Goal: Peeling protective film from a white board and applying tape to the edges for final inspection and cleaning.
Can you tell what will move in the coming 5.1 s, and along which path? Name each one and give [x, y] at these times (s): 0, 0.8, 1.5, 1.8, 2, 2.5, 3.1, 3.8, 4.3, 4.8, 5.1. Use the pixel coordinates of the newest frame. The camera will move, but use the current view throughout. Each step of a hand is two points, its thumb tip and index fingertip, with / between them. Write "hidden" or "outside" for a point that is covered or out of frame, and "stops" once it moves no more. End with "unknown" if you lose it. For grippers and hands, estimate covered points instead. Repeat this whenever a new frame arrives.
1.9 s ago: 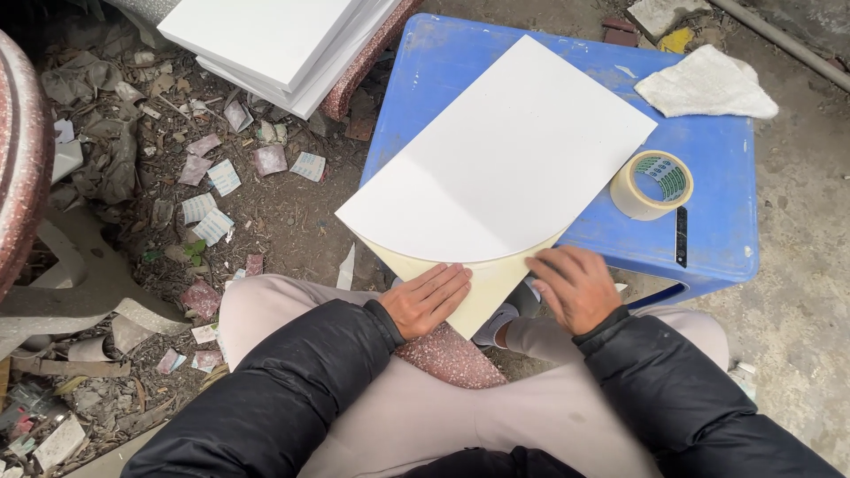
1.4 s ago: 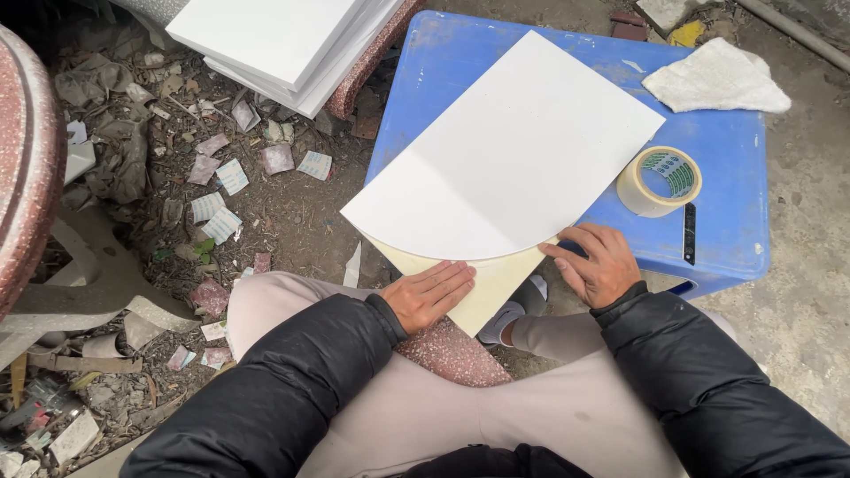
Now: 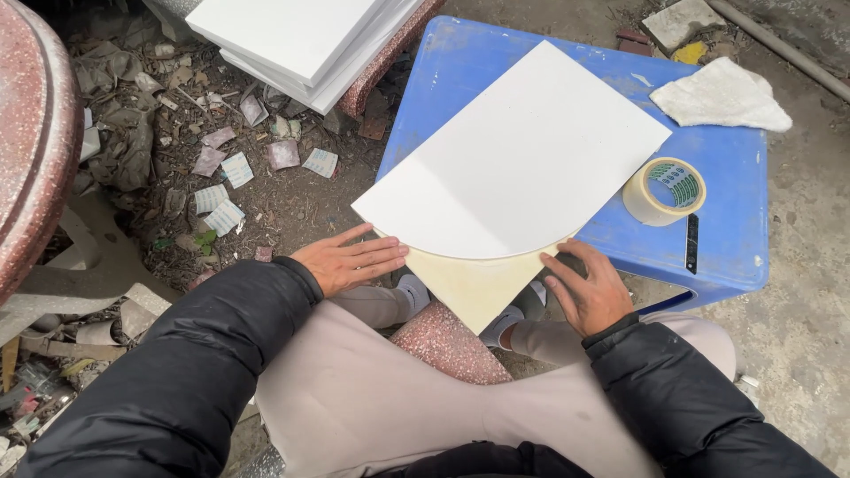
white board with taped corner: [505, 179] [531, 144] [541, 136] [539, 137] [539, 136] [512, 109] [504, 113] [520, 169] [541, 183] [512, 152] [452, 154]
left hand: [372, 278]/[403, 262] [498, 205]/[488, 218] [507, 183]/[507, 213] [497, 184]/[501, 213] [491, 184]/[501, 214] [409, 154]/[439, 178] [412, 156]/[434, 173] [326, 212]/[371, 184] [315, 205]/[376, 190] [445, 264]/[459, 245] [556, 268]/[508, 225]
right hand: [549, 276]/[542, 256] [592, 214]/[562, 214] [616, 197]/[582, 205] [612, 205]/[578, 214] [607, 205]/[573, 215] [515, 154]/[495, 182] [498, 161]/[489, 196] [702, 120]/[701, 72] [721, 144]/[716, 107] [782, 48]/[700, 24] [582, 196]/[537, 174]

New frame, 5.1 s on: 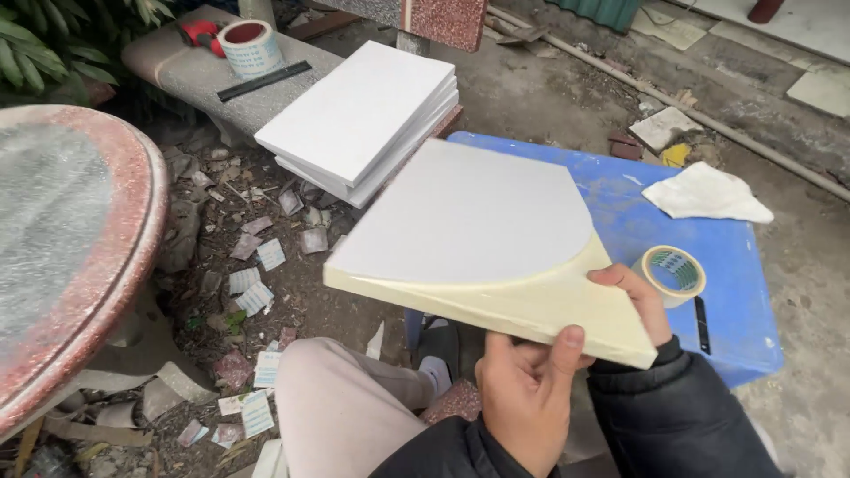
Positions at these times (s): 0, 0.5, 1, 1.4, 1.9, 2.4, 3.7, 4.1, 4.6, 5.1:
white board with taped corner: [478, 239] [512, 245] [518, 240] [514, 239] [524, 239] stops
roll of cream masking tape: [669, 276] [669, 276] [669, 276] [669, 276] [583, 342] [533, 359] [539, 378] [532, 402] [526, 411] [523, 427]
short piece of masking tape: hidden hidden hidden hidden hidden hidden hidden [479, 376] [470, 411] [489, 418]
left hand: [575, 334]/[530, 299] [564, 335]/[536, 294] [554, 349]/[532, 333] [534, 360]/[525, 343] [513, 370]/[476, 333] [514, 379]/[505, 368] [488, 372]/[490, 376] [490, 372]/[459, 361] [493, 407]/[485, 395] [500, 397]/[495, 399]
right hand: [594, 275]/[553, 256] [615, 273]/[581, 261] [581, 291]/[573, 278] [689, 312]/[681, 280] [582, 359]/[581, 333] [534, 378]/[533, 353] [517, 391]/[532, 378] [513, 392]/[527, 400] [502, 418]/[522, 420] [512, 397]/[519, 422]

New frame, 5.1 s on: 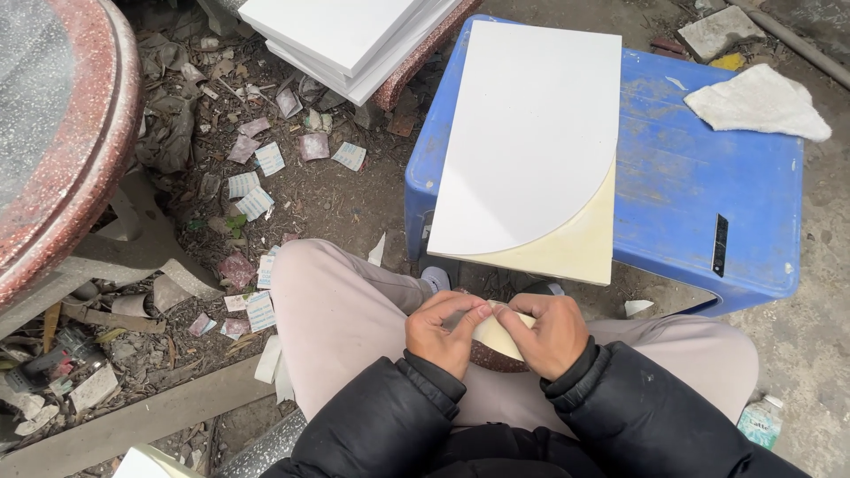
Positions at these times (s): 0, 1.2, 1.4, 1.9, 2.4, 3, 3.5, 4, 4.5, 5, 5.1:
roll of cream masking tape: [511, 332] [686, 192] stops
short piece of masking tape: [478, 323] [447, 288] [446, 277] [445, 267] stops
left hand: [490, 303]/[485, 304] [451, 275]/[451, 266] [441, 267]/[432, 259] [437, 257]/[428, 255] [437, 255]/[428, 256] [435, 251]/[424, 257] [453, 258]/[442, 241] [452, 257]/[431, 225] [444, 257]/[429, 225] [448, 262]/[431, 224] [455, 262]/[431, 225]
right hand: [503, 304]/[508, 328] [463, 280]/[468, 273] [461, 272]/[467, 270] [460, 262]/[469, 264] [461, 260]/[470, 263] [462, 260]/[471, 263] [465, 260]/[478, 264] [459, 274]/[457, 268] [457, 275]/[452, 264] [478, 274]/[474, 265] [466, 279]/[458, 270]

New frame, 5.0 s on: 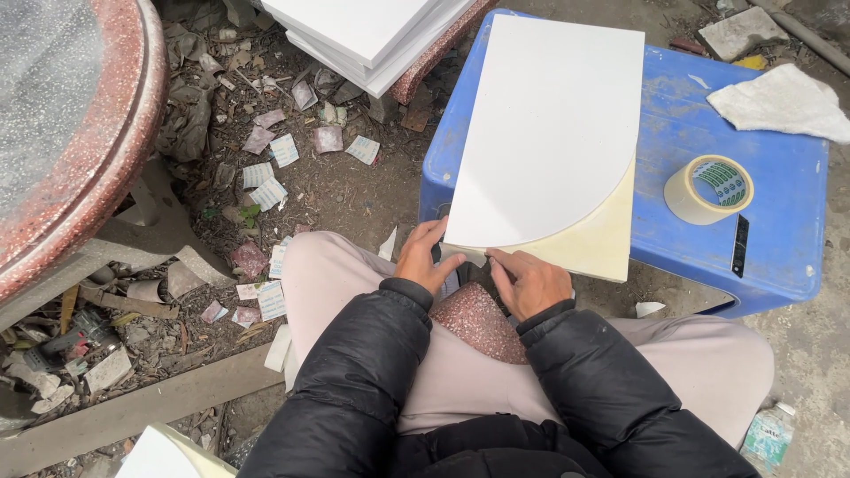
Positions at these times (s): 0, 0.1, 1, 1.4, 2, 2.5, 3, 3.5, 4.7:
left hand: [464, 253]/[448, 215] [472, 253]/[448, 216] [487, 244]/[470, 239] [485, 240]/[469, 244] [443, 242]/[443, 240] [442, 234]/[445, 231] [444, 238]/[441, 227] [444, 228]/[455, 225] [474, 195]/[474, 208]
right hand: [494, 265]/[491, 256] [482, 270]/[475, 261] [617, 245]/[632, 258] [611, 245]/[598, 251] [610, 241]/[596, 248] [607, 242]/[595, 248] [609, 242]/[599, 248] [599, 244]/[603, 251] [592, 239]/[584, 229]

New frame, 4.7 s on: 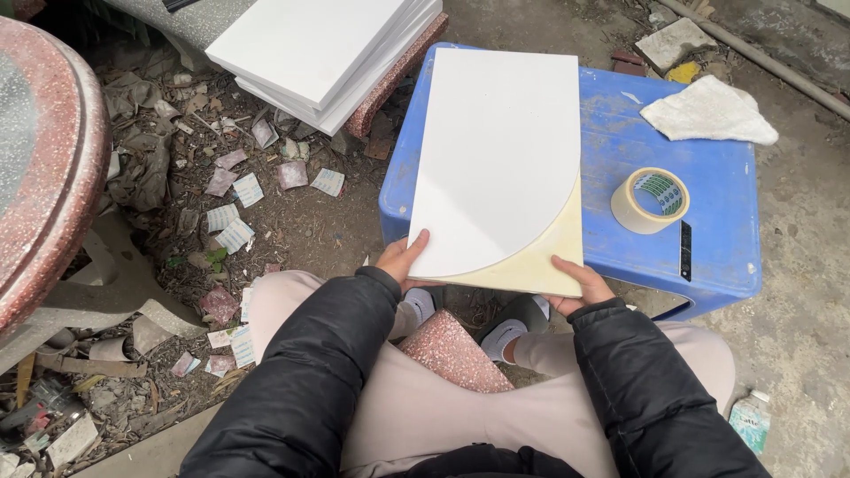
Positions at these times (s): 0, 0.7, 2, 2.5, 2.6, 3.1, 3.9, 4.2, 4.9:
white board with taped corner: [499, 163] [291, 177] outside outside outside outside outside outside outside
left hand: [432, 227]/[436, 237] [191, 429]/[207, 365] outside outside outside outside outside outside [39, 462]/outside
right hand: [551, 257]/[543, 247] [436, 271]/[409, 224] outside outside outside outside outside outside/[162, 471] [192, 361]/[194, 357]

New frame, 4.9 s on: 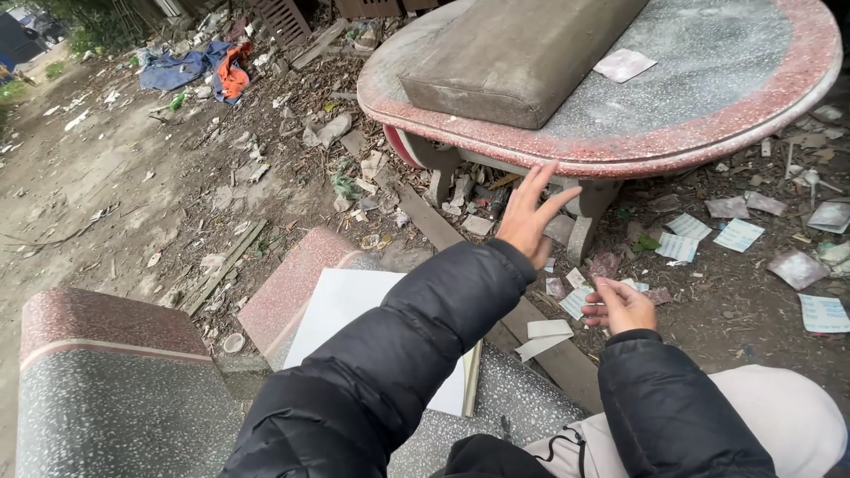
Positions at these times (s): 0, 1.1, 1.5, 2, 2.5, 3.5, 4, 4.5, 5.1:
left hand: [530, 238]/[583, 187] [578, 218]/[594, 206] [535, 191]/[598, 162] [552, 138]/[559, 95] [541, 94]/[528, 77] outside outside outside outside
right hand: [598, 283]/[597, 281] [646, 261]/[641, 279] [639, 270]/[642, 265] [658, 272]/[659, 267] [642, 286]/[647, 280] outside outside unknown

